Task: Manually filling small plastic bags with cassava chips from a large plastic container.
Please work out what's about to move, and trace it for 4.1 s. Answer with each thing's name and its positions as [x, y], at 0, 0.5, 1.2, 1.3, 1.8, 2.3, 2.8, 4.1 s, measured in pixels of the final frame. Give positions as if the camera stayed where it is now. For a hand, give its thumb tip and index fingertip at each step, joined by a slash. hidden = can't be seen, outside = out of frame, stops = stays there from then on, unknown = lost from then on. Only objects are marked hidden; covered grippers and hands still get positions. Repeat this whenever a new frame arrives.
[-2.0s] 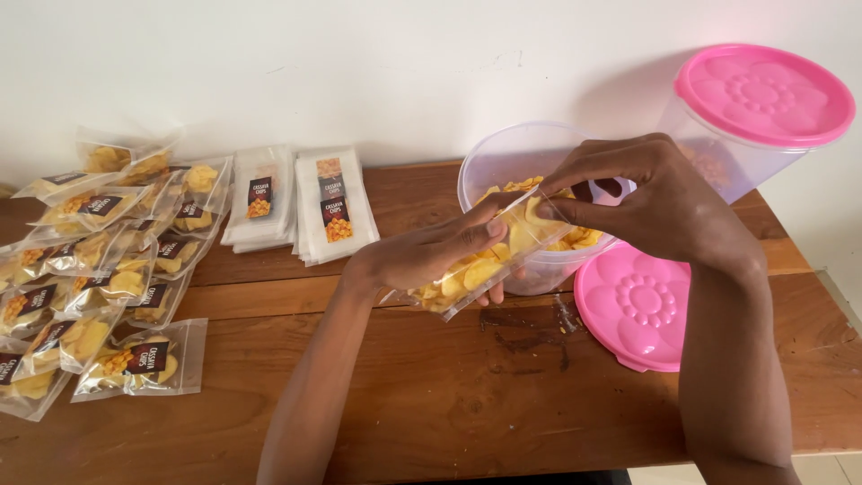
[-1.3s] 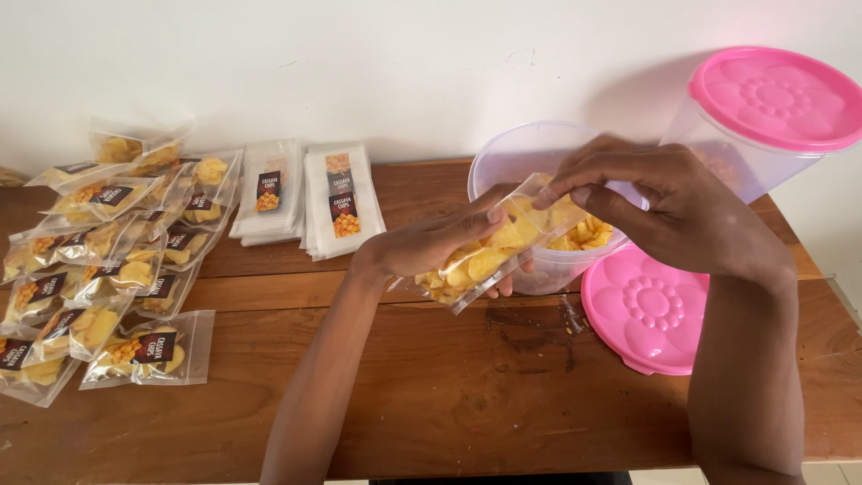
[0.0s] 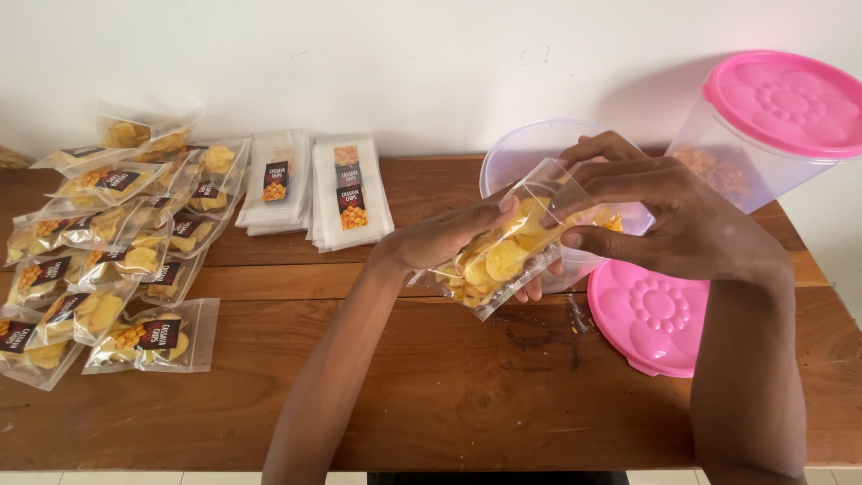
left hand: [508, 201]/[567, 198] [514, 198]/[561, 245] [511, 202]/[564, 229] [507, 207]/[541, 196] [514, 209]/[565, 220] [518, 206]/[569, 256] [528, 206]/[587, 239] [520, 213]/[537, 181]
right hand: [569, 248]/[549, 219] [569, 251]/[536, 215] [579, 248]/[556, 216] [581, 256]/[554, 218] [587, 268]/[543, 214] [580, 282]/[530, 234] [566, 278]/[522, 240] [572, 275]/[536, 257]

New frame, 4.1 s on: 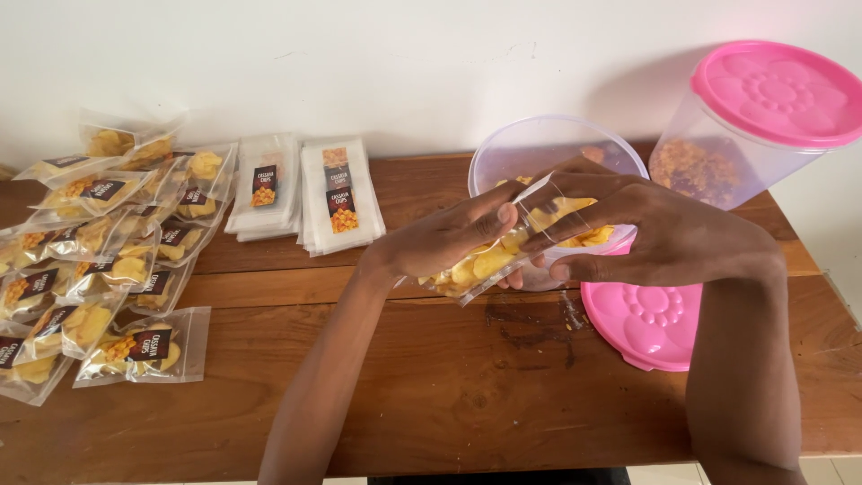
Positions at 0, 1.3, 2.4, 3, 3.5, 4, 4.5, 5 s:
left hand: [506, 215]/[524, 180] [511, 213]/[549, 184] [520, 217]/[552, 184] [511, 213]/[553, 182] [502, 214]/[540, 172] [509, 220]/[532, 175] [510, 223]/[535, 184] [500, 216]/[538, 183]
right hand: [560, 277]/[523, 259] [559, 270]/[526, 260] [555, 261]/[524, 252] [561, 255]/[513, 231] [566, 252]/[525, 221] [575, 253]/[527, 222] [593, 236]/[527, 224] [579, 244]/[529, 233]

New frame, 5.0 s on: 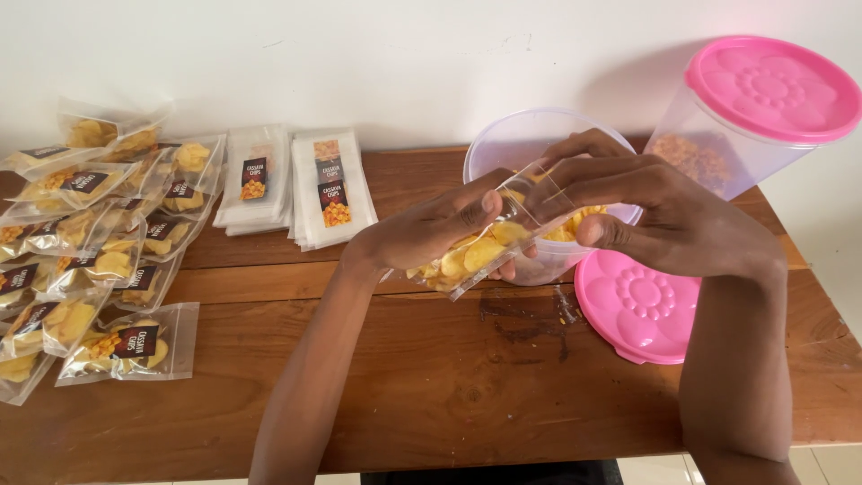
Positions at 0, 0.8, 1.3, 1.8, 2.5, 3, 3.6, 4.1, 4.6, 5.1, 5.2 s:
clear labeled plastic chip bag: [482, 240] [461, 225] [464, 226] [462, 226] [480, 245] [476, 243] [479, 237] [470, 230] [465, 229] [476, 238] [479, 240]
yellow cassava chip: hidden hidden hidden [557, 172] [519, 212] hidden hidden hidden hidden hidden hidden
yellow cassava chip: hidden hidden hidden hidden hidden hidden hidden hidden [566, 185] [535, 196] hidden
left hand: [498, 208]/[535, 175] [485, 223]/[518, 167] [496, 227]/[527, 165] [485, 213]/[509, 158] [501, 214]/[509, 183] [497, 217]/[519, 183] [497, 197]/[515, 240] [472, 197]/[493, 162] [470, 192]/[491, 165] [493, 202]/[519, 178] [498, 213]/[512, 175]
right hand: [579, 237]/[526, 226] [561, 196]/[549, 185] [568, 206]/[569, 199] [580, 164]/[572, 166] [537, 214]/[533, 196] [552, 212]/[520, 200] [554, 187]/[499, 194] [568, 211]/[547, 198] [582, 184]/[573, 175] [553, 198]/[541, 179] [542, 204]/[536, 191]

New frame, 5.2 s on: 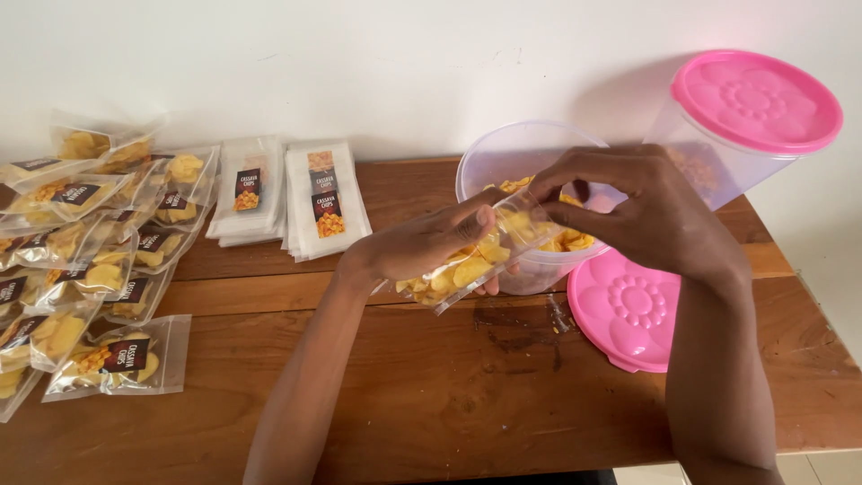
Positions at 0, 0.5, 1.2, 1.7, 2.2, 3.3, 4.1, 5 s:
yellow cassava chip: hidden hidden hidden hidden hidden [567, 184] [512, 197] hidden
left hand: [490, 226]/[503, 188] [493, 227]/[514, 192] [477, 204]/[500, 179] [474, 199]/[511, 184] [471, 202]/[488, 173] [472, 195]/[486, 175] [474, 195]/[506, 168] [455, 181]/[515, 178]
right hand: [532, 217]/[526, 205] [527, 224]/[535, 217] [532, 230]/[514, 222] [532, 222]/[512, 223] [574, 220]/[554, 199] [578, 180]/[572, 169] [525, 178]/[517, 164] [540, 192]/[505, 168]

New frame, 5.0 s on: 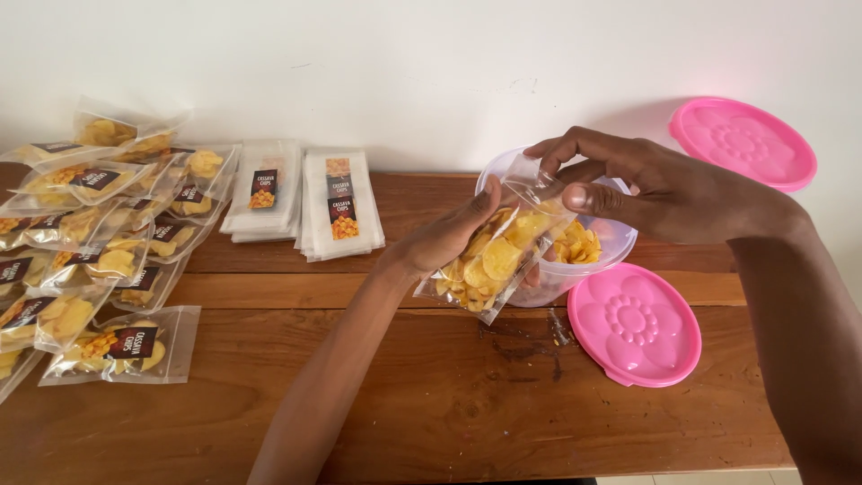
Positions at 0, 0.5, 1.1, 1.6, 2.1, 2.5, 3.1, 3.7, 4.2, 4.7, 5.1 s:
clear labeled plastic chip bag: [496, 245] [502, 242] [504, 236] [513, 231] [504, 232] [509, 239] [511, 256] [503, 263] [503, 255] [508, 250] [503, 255]
yellow cassava chip: hidden hidden hidden hidden [566, 226] [592, 156] [559, 214] hidden hidden hidden hidden
left hand: [492, 187]/[536, 191] [498, 183]/[551, 202] [489, 181]/[550, 187] [498, 173]/[559, 202] [484, 176]/[543, 197] [514, 186]/[563, 209] [538, 212]/[554, 257] [535, 218]/[555, 253] [522, 201]/[569, 228] [512, 196]/[525, 186] [518, 218]/[531, 216]
right hand: [571, 201]/[535, 179] [576, 168]/[537, 204] [614, 140]/[554, 151] [561, 268]/[556, 262] [584, 230]/[576, 219] [612, 164]/[614, 153] [570, 217]/[559, 201] [550, 231]/[536, 212] [577, 214]/[540, 216] [604, 190]/[543, 211] [606, 198]/[551, 199]

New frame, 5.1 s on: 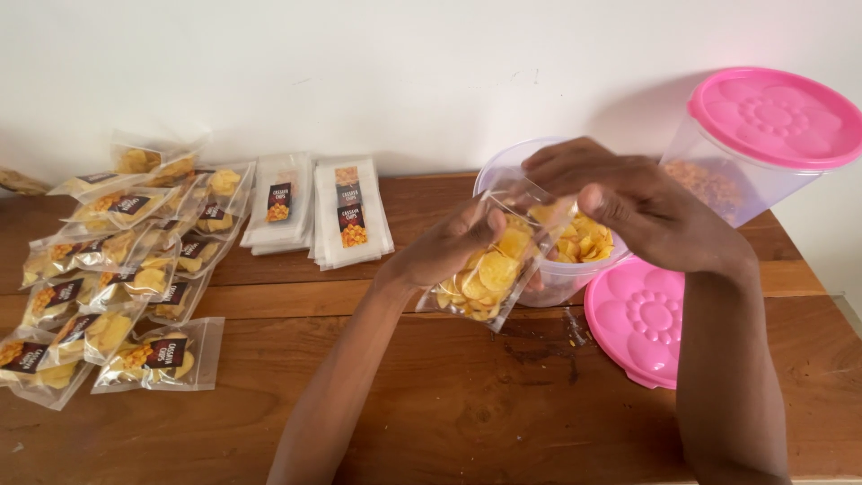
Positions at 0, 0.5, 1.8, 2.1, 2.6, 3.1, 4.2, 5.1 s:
clear labeled plastic chip bag: [494, 260] [503, 232] [505, 223] [508, 245] [503, 243] [488, 250] [131, 296] [146, 274]
left hand: [501, 222]/[526, 217] [493, 183]/[496, 222] [499, 180]/[506, 184] [506, 183]/[510, 199] [507, 178]/[515, 205] [477, 187]/[489, 187] [166, 367]/[160, 369] [139, 344]/[89, 338]
right hand: [581, 198]/[531, 202] [540, 189]/[540, 173] [532, 188]/[531, 181] [531, 191]/[530, 189] [531, 197]/[536, 203] [529, 207]/[529, 198] [188, 290]/[187, 264] [204, 269]/[190, 253]

